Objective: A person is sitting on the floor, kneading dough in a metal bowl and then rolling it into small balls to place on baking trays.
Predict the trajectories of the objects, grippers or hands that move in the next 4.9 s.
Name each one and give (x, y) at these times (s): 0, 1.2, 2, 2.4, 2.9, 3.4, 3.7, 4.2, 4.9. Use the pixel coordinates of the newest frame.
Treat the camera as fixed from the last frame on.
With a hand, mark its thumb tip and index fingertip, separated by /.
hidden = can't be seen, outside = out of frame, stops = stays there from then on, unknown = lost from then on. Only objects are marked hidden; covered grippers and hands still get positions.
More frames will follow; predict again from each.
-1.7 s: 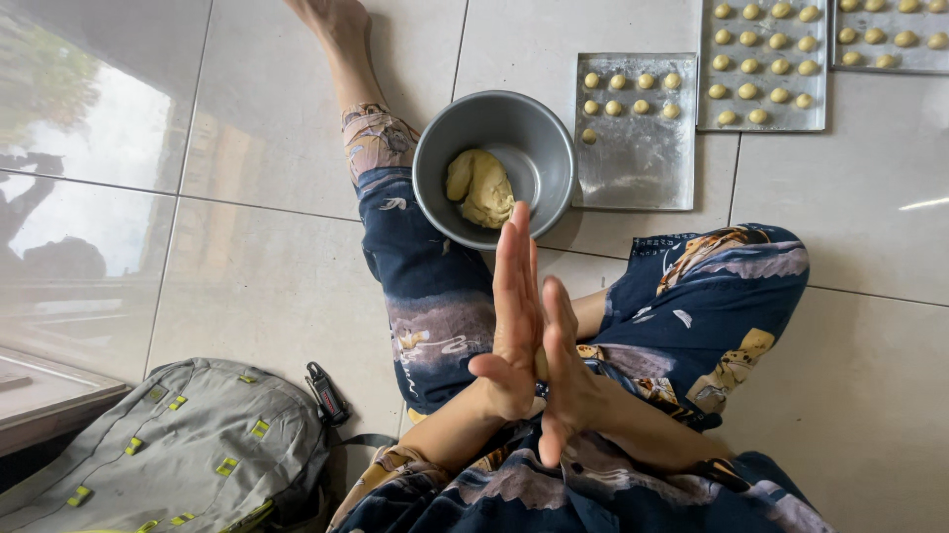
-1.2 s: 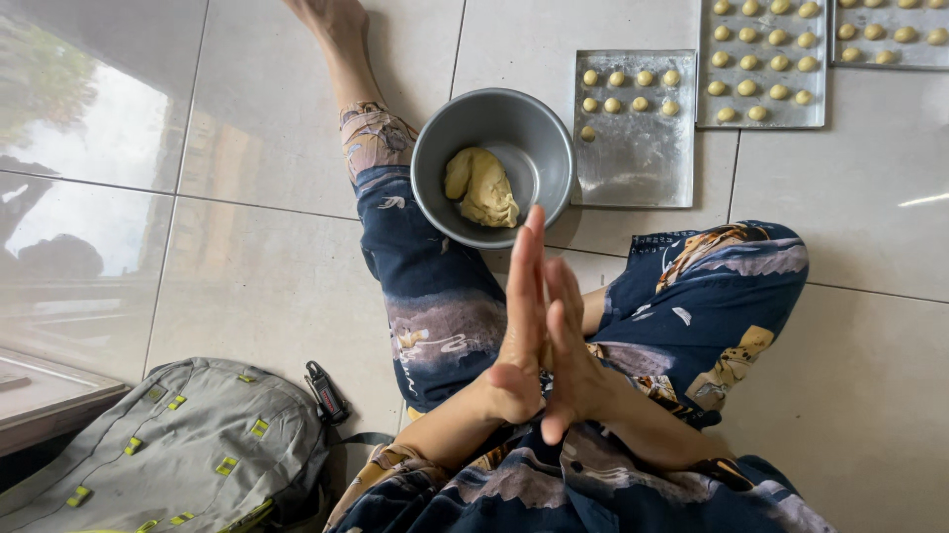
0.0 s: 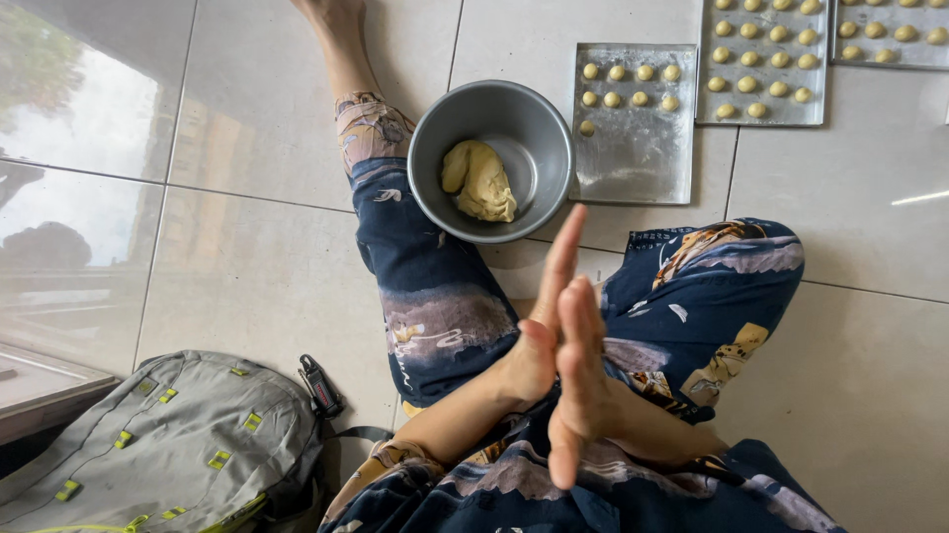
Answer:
small yellow dough ball: hidden (580, 350) (572, 356) (548, 364) (548, 349) (554, 337) (551, 356) (541, 358) (550, 342)
left hand: (524, 332)/(573, 224) (546, 379)/(567, 257) (561, 429)/(564, 257) (487, 385)/(517, 233) (504, 380)/(532, 231) (497, 367)/(539, 218) (507, 337)/(554, 217) (495, 344)/(542, 218) (497, 357)/(535, 224)
right hand: (568, 446)/(585, 297) (610, 425)/(628, 277) (582, 437)/(592, 278) (574, 469)/(565, 332) (561, 430)/(562, 301) (549, 413)/(573, 266) (573, 484)/(571, 352) (571, 462)/(563, 331) (555, 412)/(567, 266)

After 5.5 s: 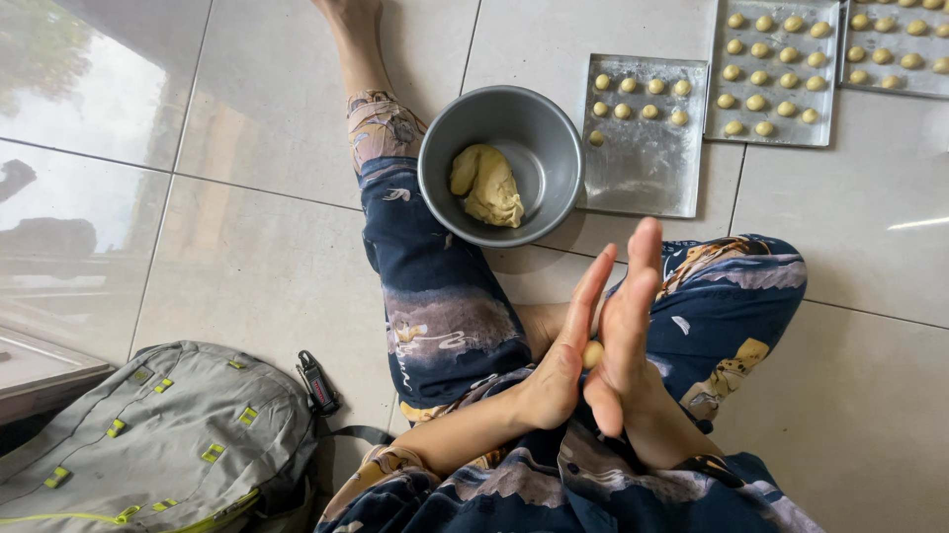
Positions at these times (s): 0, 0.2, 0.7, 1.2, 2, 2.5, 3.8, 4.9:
small yellow dough ball: (592, 354) hidden hidden hidden (581, 329) (581, 337) (579, 346) (569, 365)
left hand: (559, 348)/(600, 249) (515, 316)/(563, 215) (508, 310)/(557, 212) (512, 301)/(559, 216) (546, 320)/(587, 242) (543, 313)/(595, 237) (529, 380)/(572, 240) (536, 340)/(588, 243)
right hand: (549, 445)/(564, 310) (546, 484)/(554, 345) (561, 462)/(560, 332) (568, 483)/(563, 350) (584, 386)/(606, 241) (571, 411)/(597, 265) (579, 421)/(603, 264) (595, 481)/(589, 339)

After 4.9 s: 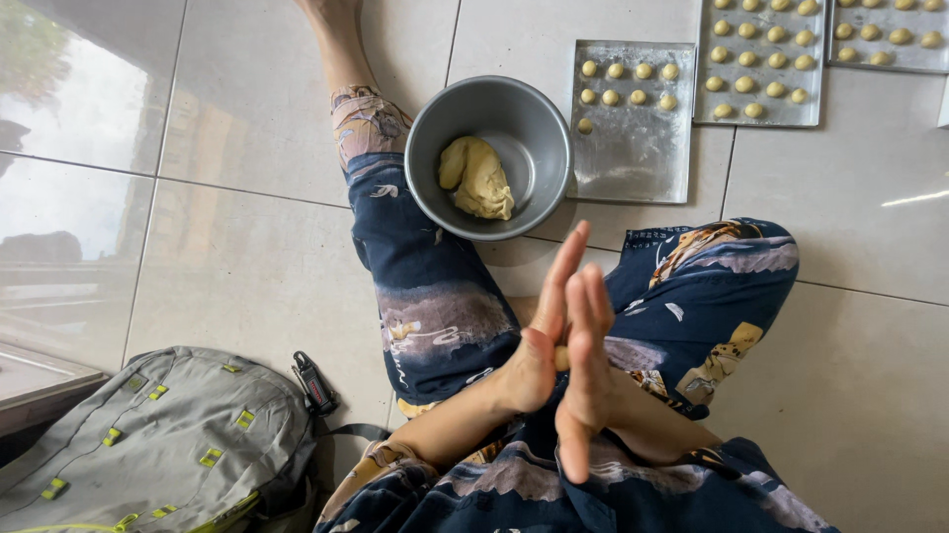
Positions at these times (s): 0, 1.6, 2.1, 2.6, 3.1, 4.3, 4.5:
left hand: (525, 335)/(577, 235) (489, 296)/(547, 206) (485, 277)/(544, 195) (469, 276)/(529, 193) (470, 268)/(533, 197) (532, 292)/(578, 231) (497, 258)/(558, 211)
right hand: (590, 473)/(580, 332) (542, 438)/(537, 309) (522, 442)/(518, 315) (521, 411)/(516, 283) (519, 396)/(513, 266) (541, 387)/(557, 247) (513, 429)/(506, 305)

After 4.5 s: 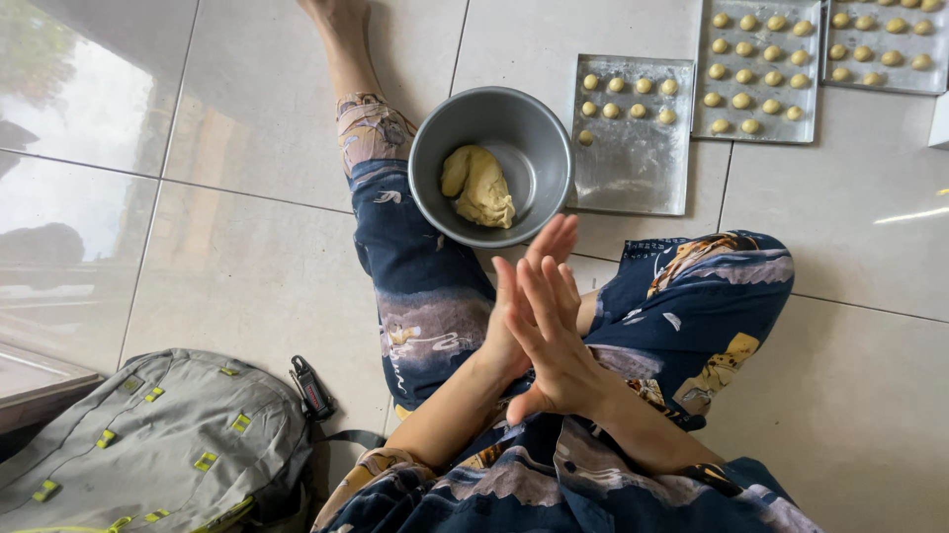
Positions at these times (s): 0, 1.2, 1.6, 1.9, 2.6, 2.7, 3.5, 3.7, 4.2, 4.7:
small yellow dough ball: hidden (547, 318) (538, 338) hidden hidden hidden (536, 271) (534, 275) (537, 268) (617, 139)
left hand: (499, 262)/(559, 216) (494, 262)/(564, 225) (483, 244)/(553, 208) (503, 257)/(573, 228) (511, 238)/(584, 219) (539, 232)/(614, 224) (496, 187)/(584, 164) (493, 194)/(576, 173) (497, 205)/(550, 187) (436, 197)/(487, 172)
right hand: (513, 432)/(507, 308) (518, 370)/(533, 244) (509, 379)/(521, 258) (505, 402)/(509, 273) (521, 346)/(533, 230) (504, 370)/(509, 241) (546, 355)/(539, 270) (543, 352)/(539, 267) (537, 281)/(537, 252) (616, 138)/(622, 130)

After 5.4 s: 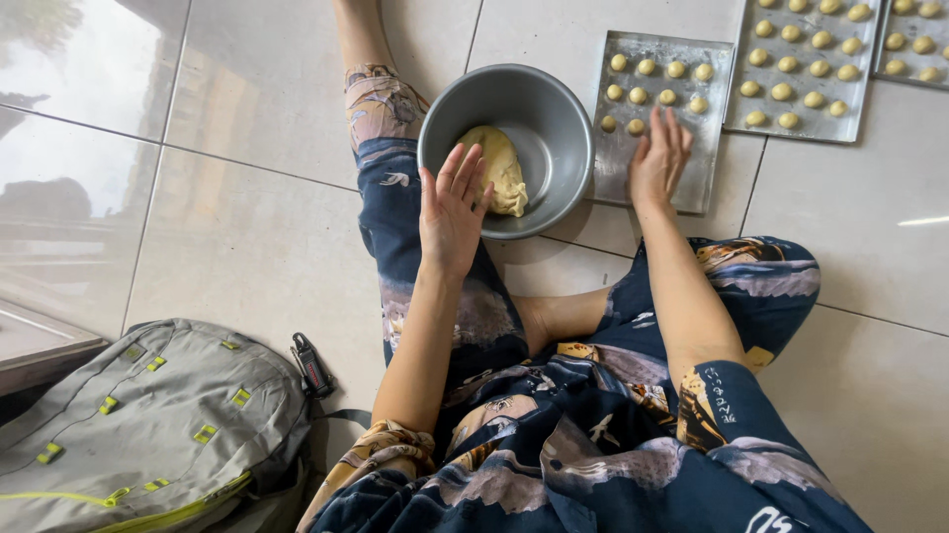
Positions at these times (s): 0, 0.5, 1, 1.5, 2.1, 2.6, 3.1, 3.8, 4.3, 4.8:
small yellow dough ball: hidden hidden hidden hidden (534, 202) (576, 169) (572, 202) (542, 319) hidden hidden
left hand: (421, 168)/(460, 143) (510, 220)/(532, 168) (528, 199)/(531, 184) (527, 207)/(528, 187) (528, 204)/(533, 196) (521, 200)/(533, 177) (500, 165)/(560, 144) (541, 266)/(587, 217) (540, 343)/(615, 251) (510, 361)/(582, 239)
right hand: (644, 139)/(652, 110) (526, 211)/(526, 188) (528, 192)/(527, 186) (528, 188)/(532, 182) (529, 210)/(536, 207) (588, 181)/(590, 164) (583, 209)/(592, 196) (577, 339)/(606, 270) (532, 500)/(543, 398) (550, 517)/(565, 390)

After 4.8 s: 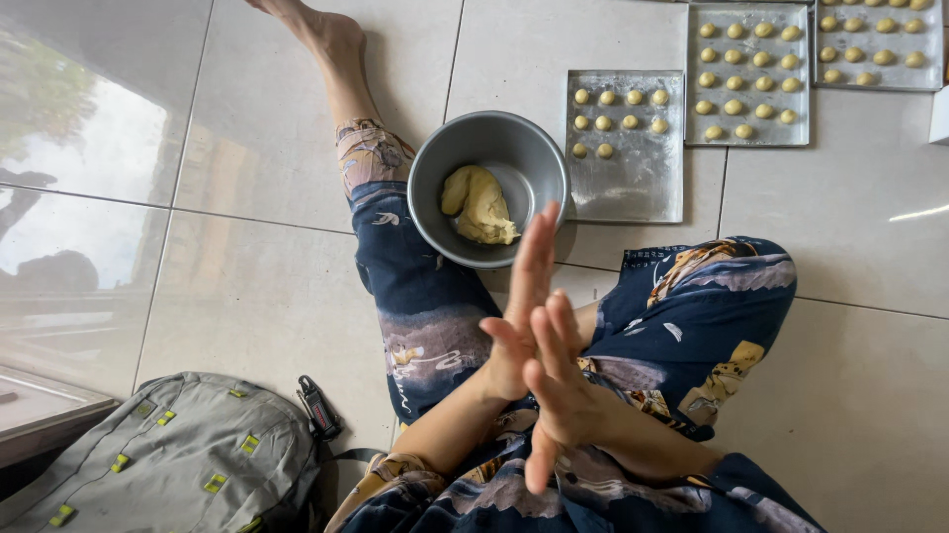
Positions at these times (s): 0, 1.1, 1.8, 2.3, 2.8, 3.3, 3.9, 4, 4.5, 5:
small yellow dough ball: hidden (578, 365) (544, 369) (533, 358) (547, 354) (542, 355) (569, 350) (576, 357) (568, 359) (567, 363)
left hand: (490, 332)/(546, 223) (542, 382)/(571, 262) (489, 384)/(515, 240) (500, 386)/(507, 232) (529, 396)/(536, 236) (513, 392)/(528, 234) (545, 378)/(570, 246) (541, 359)/(583, 251) (528, 351)/(564, 237) (540, 338)/(583, 255)
right hand: (549, 491)/(545, 357) (587, 429)/(600, 297) (593, 494)/(580, 369) (568, 471)/(558, 331) (582, 452)/(602, 289) (554, 427)/(571, 294) (576, 403)/(636, 262) (573, 417)/(664, 280) (569, 376)/(645, 271) (581, 462)/(563, 319)

